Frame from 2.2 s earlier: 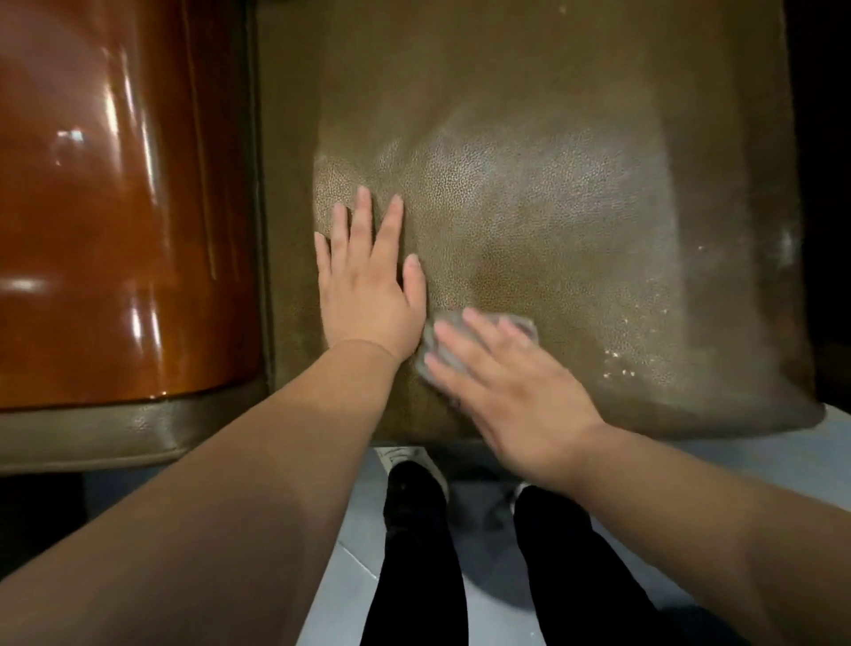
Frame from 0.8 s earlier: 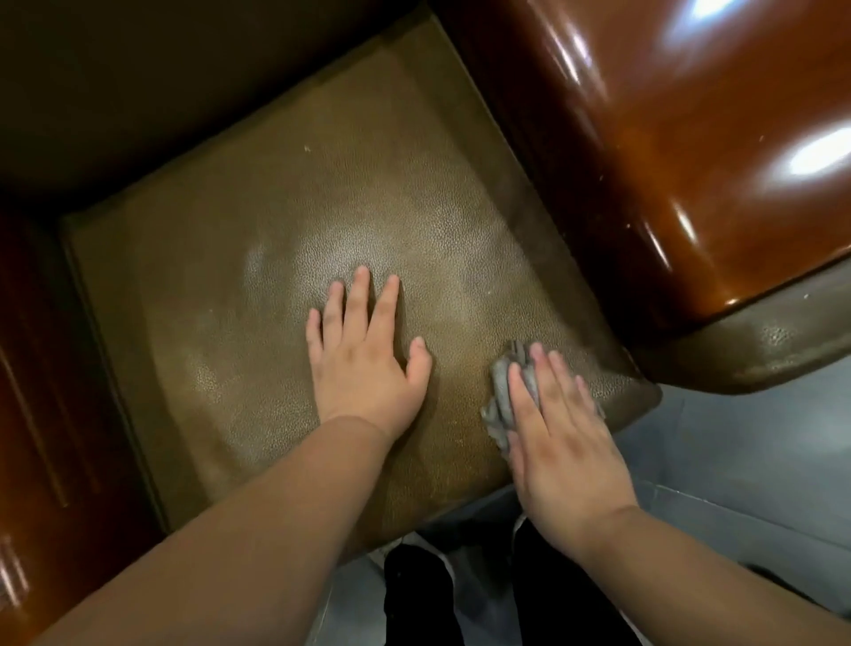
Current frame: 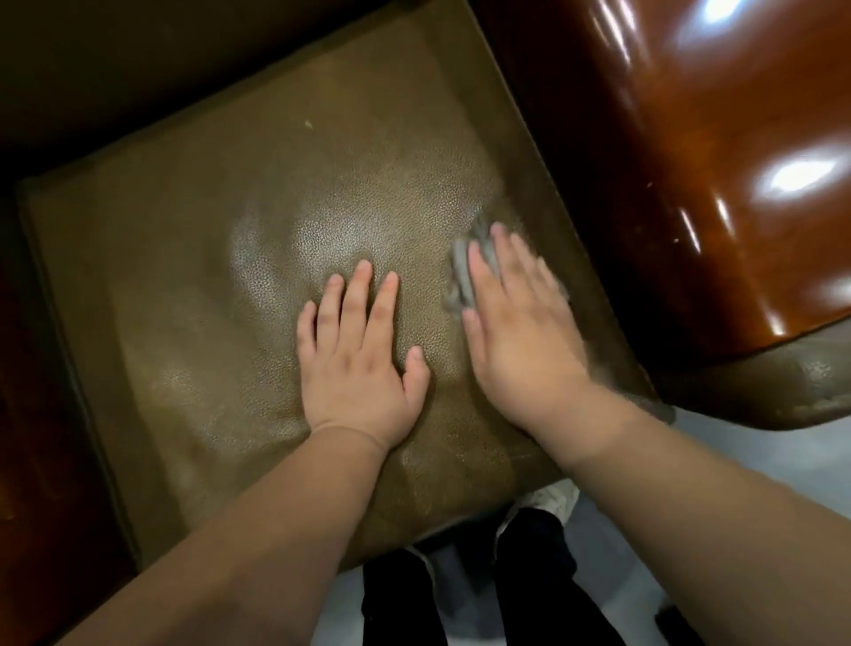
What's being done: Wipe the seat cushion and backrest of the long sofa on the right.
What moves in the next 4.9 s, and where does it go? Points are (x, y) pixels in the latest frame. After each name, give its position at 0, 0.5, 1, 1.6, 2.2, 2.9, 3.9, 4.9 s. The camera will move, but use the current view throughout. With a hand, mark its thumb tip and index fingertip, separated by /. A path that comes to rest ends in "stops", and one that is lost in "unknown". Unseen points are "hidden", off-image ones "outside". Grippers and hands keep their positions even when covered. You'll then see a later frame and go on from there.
small gray cleaning cloth: (489, 273) (469, 342) (449, 448) (320, 457) (270, 492) hidden hidden hidden
left hand: (411, 346)/(381, 273) (402, 346)/(373, 272) (417, 349)/(394, 280) (222, 521)/(170, 474) (182, 619)/(193, 557) unknown
right hand: (479, 310)/(488, 249) (462, 381)/(450, 320) (427, 490)/(421, 428) (335, 498)/(292, 453) (296, 515)/(250, 493) unknown

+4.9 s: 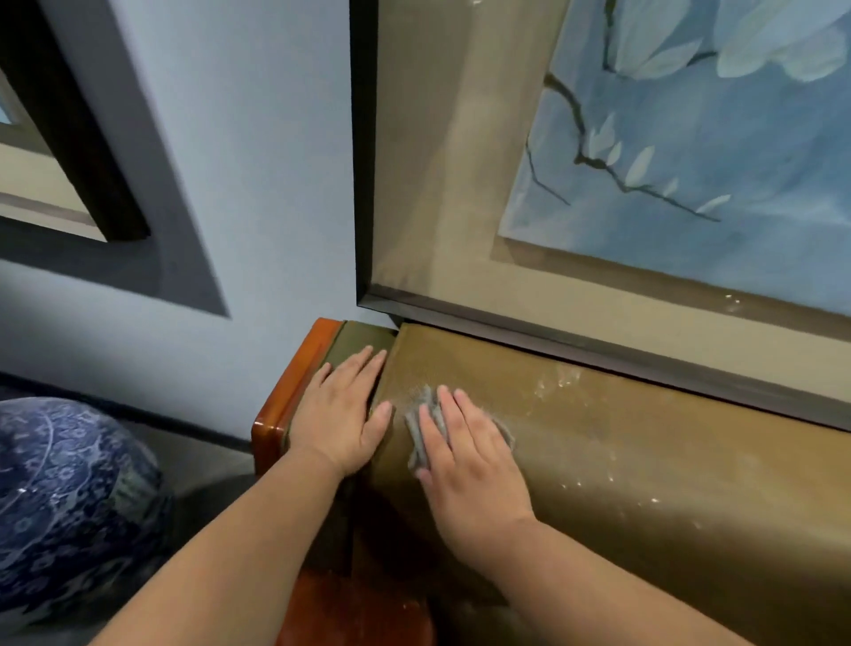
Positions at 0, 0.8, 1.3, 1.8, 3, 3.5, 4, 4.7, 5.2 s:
small gray cleaning cloth: (447, 429) (414, 388) (405, 383) (471, 389) (544, 388) (505, 427) (572, 469) (758, 440) (679, 426)
left hand: (389, 393)/(384, 352) (383, 390)/(382, 361) (380, 391)/(383, 351) (375, 392)/(380, 349) (459, 374)/(449, 358) (458, 376)/(447, 358) (492, 388)/(486, 364) (595, 464)/(581, 420) (597, 459)/(582, 416)
right hand: (423, 465)/(428, 408) (407, 419)/(403, 370) (405, 406)/(397, 360) (468, 408)/(470, 370) (522, 396)/(535, 363) (505, 474)/(500, 420) (580, 508)/(576, 451) (725, 437)/(740, 415) (669, 451)/(665, 412)

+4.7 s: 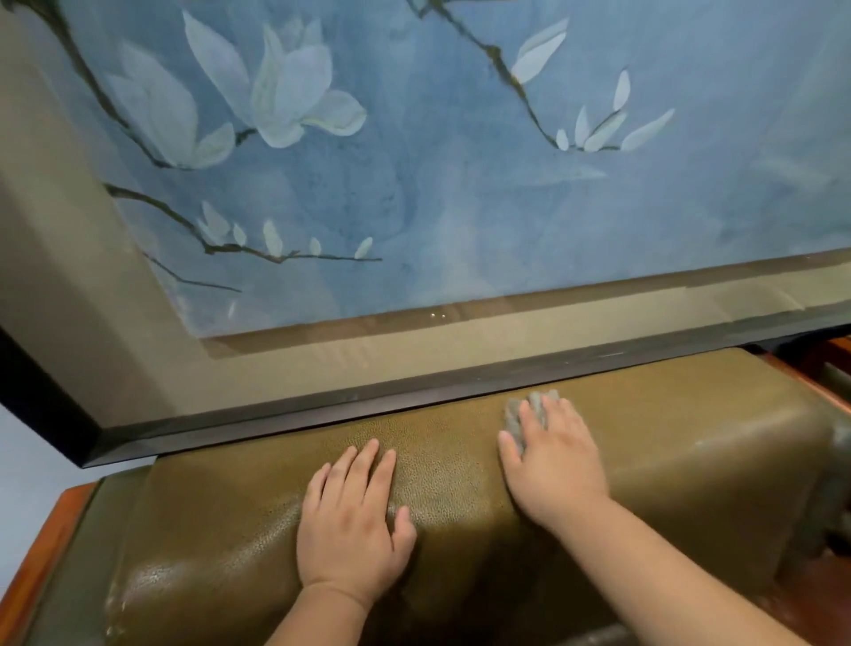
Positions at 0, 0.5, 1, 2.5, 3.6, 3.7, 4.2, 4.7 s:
small gray cleaning cloth: (531, 420) (461, 441) (545, 480) (678, 377) (766, 419) (735, 420) (716, 381) (793, 426)
left hand: (400, 518)/(386, 470) (400, 512)/(386, 466) (445, 467)/(423, 429) (581, 462)/(559, 413) (668, 448)/(642, 407) (661, 461)/(638, 417) (659, 457)/(631, 416) (664, 440)/(639, 398)
right hand: (501, 432)/(517, 398) (453, 474)/(450, 429) (538, 511)/(523, 461) (671, 378)/(649, 356) (723, 425)/(710, 384) (720, 453)/(691, 409) (711, 371)/(697, 341) (786, 426)/(785, 389)

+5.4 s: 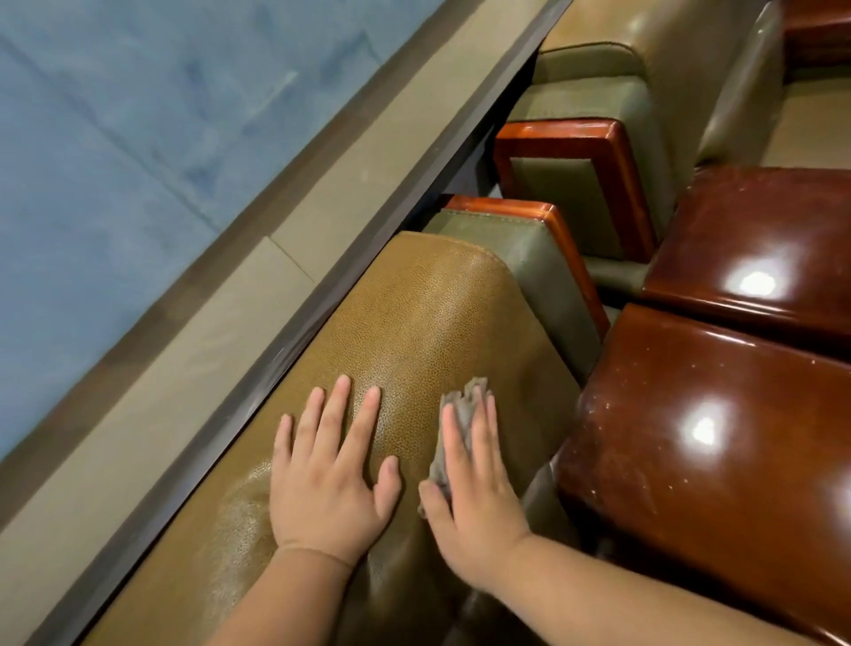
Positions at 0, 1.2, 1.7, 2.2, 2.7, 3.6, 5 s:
small gray cleaning cloth: (459, 429) (570, 399) (499, 446) (422, 487) (434, 498) (389, 555) (418, 583)
left hand: (386, 456)/(366, 394) (390, 461)/(362, 398) (392, 461)/(365, 398) (389, 459)/(364, 397) (382, 455)/(365, 398) (310, 599)/(292, 514) (307, 597)/(292, 516)
right hand: (417, 479)/(445, 400) (560, 389)/(582, 376) (481, 446)/(503, 413) (396, 517)/(424, 458) (406, 530)/(442, 467) (365, 584)/(400, 513) (383, 614)/(424, 556)

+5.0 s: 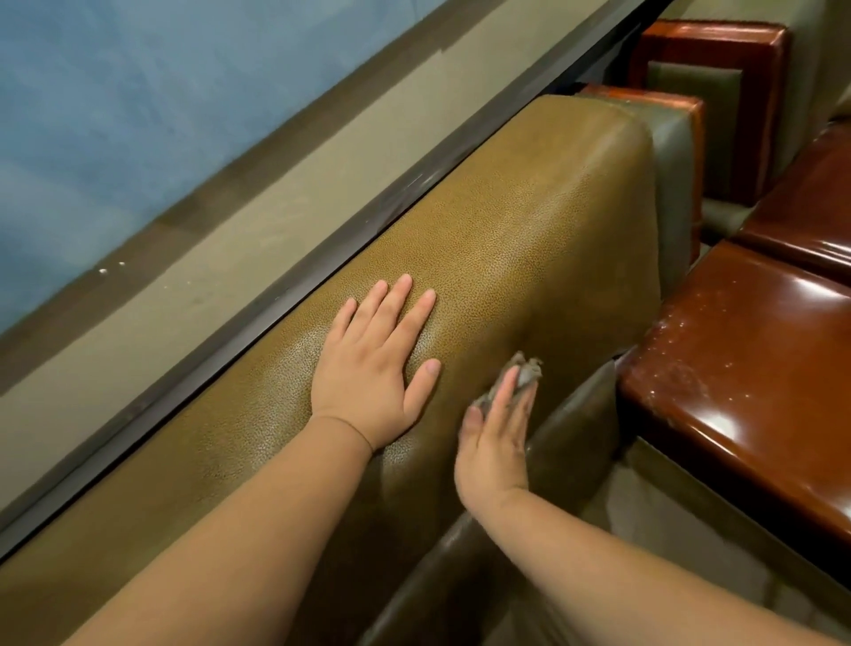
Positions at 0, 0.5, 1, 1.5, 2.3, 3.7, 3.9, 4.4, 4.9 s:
small gray cleaning cloth: (509, 385) (520, 405) (499, 449) (470, 465) (448, 506) (269, 599) (362, 625) outside outside
left hand: (431, 356)/(424, 293) (421, 341)/(427, 286) (322, 465)/(307, 395) (325, 469)/(301, 397) (303, 479)/(312, 411) (246, 525)/(258, 451) (202, 587)/(222, 511) outside/(127, 565) outside/(116, 567)
right hand: (472, 404)/(518, 365) (484, 402)/(524, 384) (478, 443)/(525, 433) (431, 474)/(486, 446) (420, 503)/(464, 481) (222, 630)/(277, 577) (323, 633)/(376, 597) outside outside

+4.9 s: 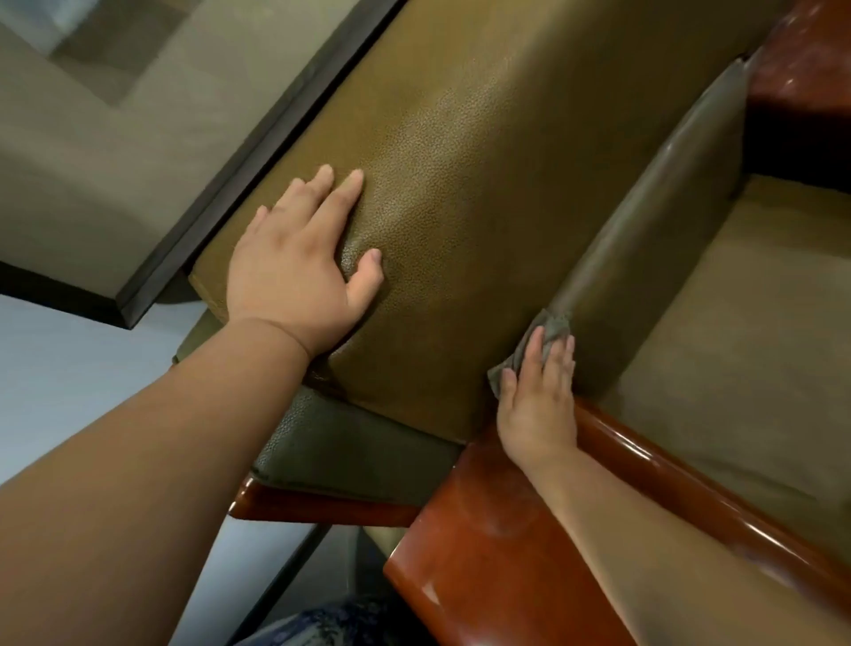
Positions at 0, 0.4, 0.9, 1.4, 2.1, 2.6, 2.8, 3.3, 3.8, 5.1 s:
small gray cleaning cloth: (535, 346) (558, 334) (610, 271) (670, 173) (715, 133) (706, 203) (751, 154) (746, 165) (709, 169) (692, 217)
left hand: (373, 250)/(351, 172) (411, 242)/(382, 176) (616, 223)/(609, 169) (649, 257)/(652, 192) (649, 277)/(649, 207) (648, 273)/(656, 203) (647, 273)/(660, 205) (652, 272)/(661, 207) (663, 265)/(654, 205) (662, 251)/(662, 191)
right hand: (507, 367)/(540, 330) (531, 357)/(554, 312) (591, 307)/(592, 262) (678, 190)/(664, 158) (692, 160)/(710, 125) (681, 212)/(688, 195) (734, 144)/(742, 147) (730, 169)/(739, 156) (689, 179)/(704, 158) (655, 252)/(687, 219)

